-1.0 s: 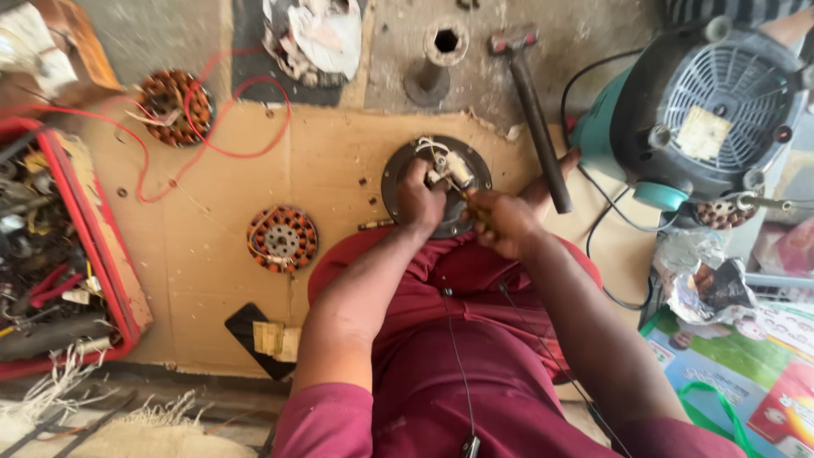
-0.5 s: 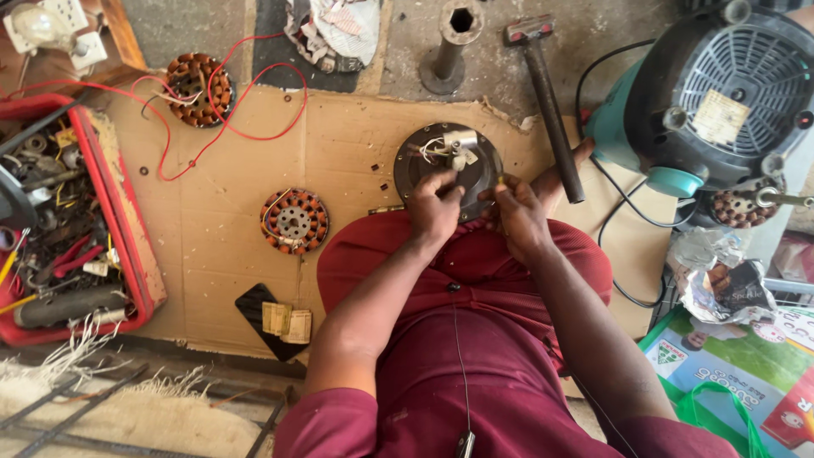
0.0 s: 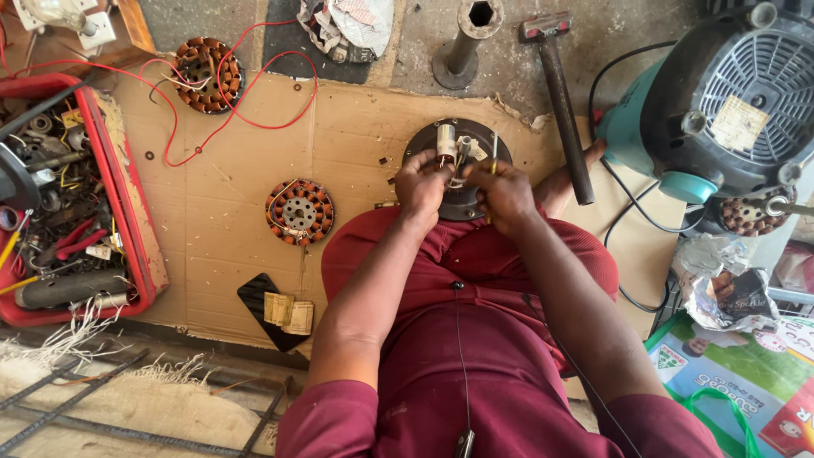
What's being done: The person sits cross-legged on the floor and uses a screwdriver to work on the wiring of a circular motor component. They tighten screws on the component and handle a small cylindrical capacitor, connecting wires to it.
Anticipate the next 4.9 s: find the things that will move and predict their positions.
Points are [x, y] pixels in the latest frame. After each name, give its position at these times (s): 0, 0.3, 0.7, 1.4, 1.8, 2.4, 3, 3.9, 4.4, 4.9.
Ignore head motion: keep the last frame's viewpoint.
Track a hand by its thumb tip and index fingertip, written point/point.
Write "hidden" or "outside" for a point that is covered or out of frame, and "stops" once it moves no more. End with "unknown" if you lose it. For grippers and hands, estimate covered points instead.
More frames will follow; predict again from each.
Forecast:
yellow-handled screwdriver: [493, 165] [497, 168] [482, 148] [477, 146] [488, 176] [510, 189] [516, 187] [520, 178] stops
left hand: [449, 165]/[440, 154] [453, 169]/[445, 156] [459, 174]/[449, 157] [455, 167]/[446, 159] [452, 173]/[441, 159] [449, 185]/[444, 164] [427, 160]/[426, 154] [448, 181]/[446, 168] [427, 167]/[427, 159] [476, 167]/[477, 160]
right hand: [469, 174]/[468, 174] [469, 176]/[469, 175] [460, 155]/[464, 163] [465, 155]/[466, 163] [469, 176]/[469, 182] [484, 191]/[486, 195] [491, 190]/[490, 193] [498, 180]/[496, 183] [497, 180]/[496, 183] [494, 185]/[492, 184]

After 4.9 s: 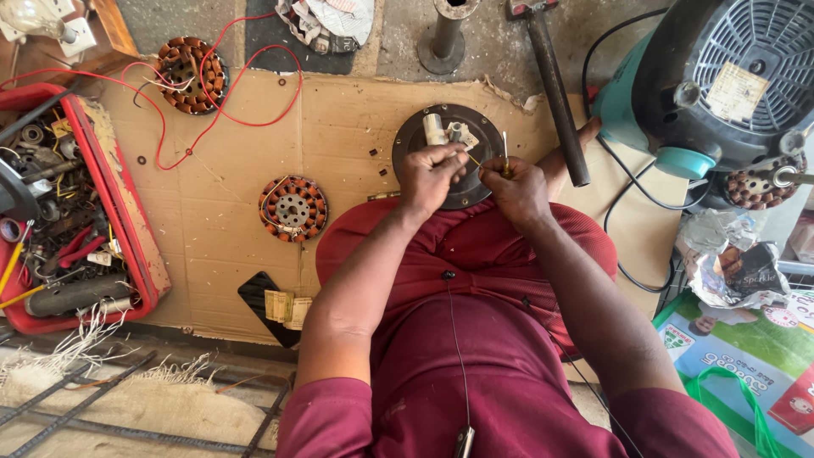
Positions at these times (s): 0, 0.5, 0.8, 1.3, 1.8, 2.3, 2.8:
yellow-handled screwdriver: [506, 167] [505, 166] [504, 165] [495, 169] [492, 157] [500, 162] [486, 167]
left hand: [464, 155]/[466, 148] [474, 165]/[472, 155] [474, 163]/[473, 154] [472, 163]/[475, 155] [465, 181]/[465, 175] [460, 175]/[467, 168] [467, 170]/[466, 167]
right hand: [484, 173]/[483, 172] [486, 166]/[488, 163] [486, 165]/[491, 162] [481, 163]/[482, 156] [481, 167]/[488, 158] [488, 164]/[482, 152] [473, 170]/[477, 163]

